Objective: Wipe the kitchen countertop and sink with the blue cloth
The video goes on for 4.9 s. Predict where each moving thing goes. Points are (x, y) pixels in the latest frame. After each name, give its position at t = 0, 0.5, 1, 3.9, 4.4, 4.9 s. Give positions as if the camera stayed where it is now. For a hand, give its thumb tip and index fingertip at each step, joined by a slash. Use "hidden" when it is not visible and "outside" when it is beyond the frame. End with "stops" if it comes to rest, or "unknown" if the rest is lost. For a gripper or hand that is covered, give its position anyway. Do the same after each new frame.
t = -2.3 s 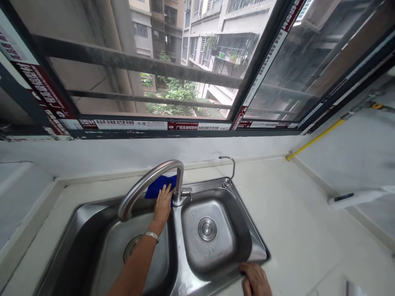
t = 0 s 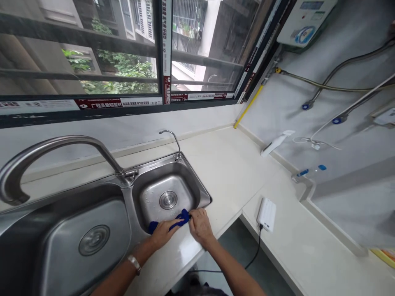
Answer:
blue cloth: (173, 222) (191, 204) (204, 194) outside outside (102, 178)
left hand: (179, 227)/(185, 221) (190, 207)/(191, 199) (199, 204)/(203, 202) outside (35, 196)/(32, 191) (118, 176)/(123, 172)
right hand: (192, 219)/(188, 217) (241, 225)/(235, 223) (261, 246)/(254, 244) unknown

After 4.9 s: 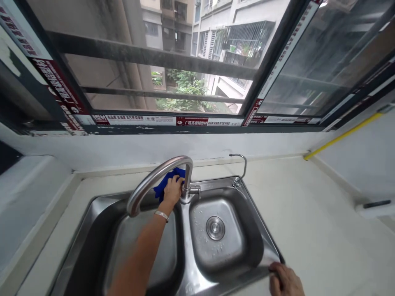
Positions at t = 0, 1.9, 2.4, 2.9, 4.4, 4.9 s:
blue cloth: (169, 183) (208, 184) (202, 194) hidden (298, 247) (281, 206)
left hand: (181, 184)/(184, 181) (212, 189)/(210, 187) (199, 205)/(198, 201) unknown
right hand: (274, 275)/(270, 268) (272, 271)/(267, 266) (272, 272)/(268, 267) (274, 271)/(268, 268) (282, 248)/(281, 232) (269, 204)/(269, 195)

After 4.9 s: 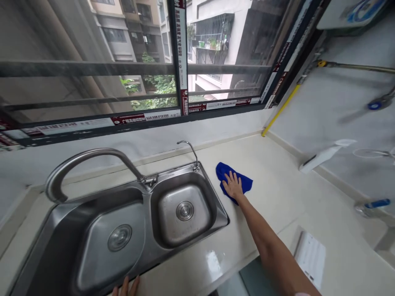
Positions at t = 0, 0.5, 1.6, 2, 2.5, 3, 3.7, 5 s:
blue cloth: (234, 181) (231, 207) (254, 209) (238, 238) (237, 238) stops
round metal sink strainer: (120, 238) (120, 238) (120, 238) (120, 238) (120, 238) (120, 238) (123, 238) (76, 195)
right hand: (223, 181)/(225, 174) (223, 215)/(222, 202) (241, 207)/(246, 199) (221, 242)/(226, 225) (224, 242)/(227, 226) (227, 244)/(229, 228) stops

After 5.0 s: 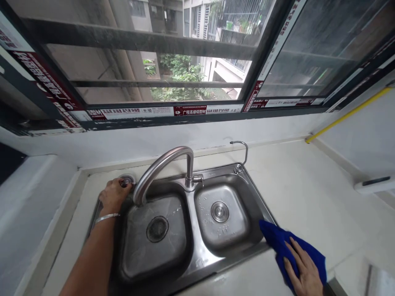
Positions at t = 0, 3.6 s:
blue cloth: (293, 254) outside
left hand: (128, 182)/(122, 181) (321, 235)/(314, 213)
right hand: (286, 260)/(285, 242) outside

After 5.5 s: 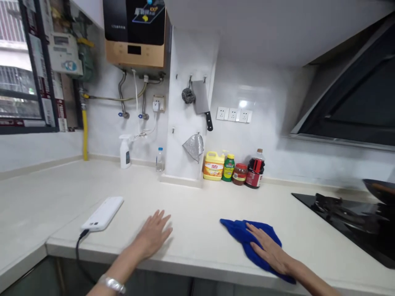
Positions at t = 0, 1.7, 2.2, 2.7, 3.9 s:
blue cloth: (256, 243) (280, 241) (335, 250) (226, 216) (210, 246)
right hand: (251, 245)/(244, 230) (270, 243)/(267, 228) (312, 236)/(319, 233) (218, 217)/(218, 208) (226, 225)/(213, 232)

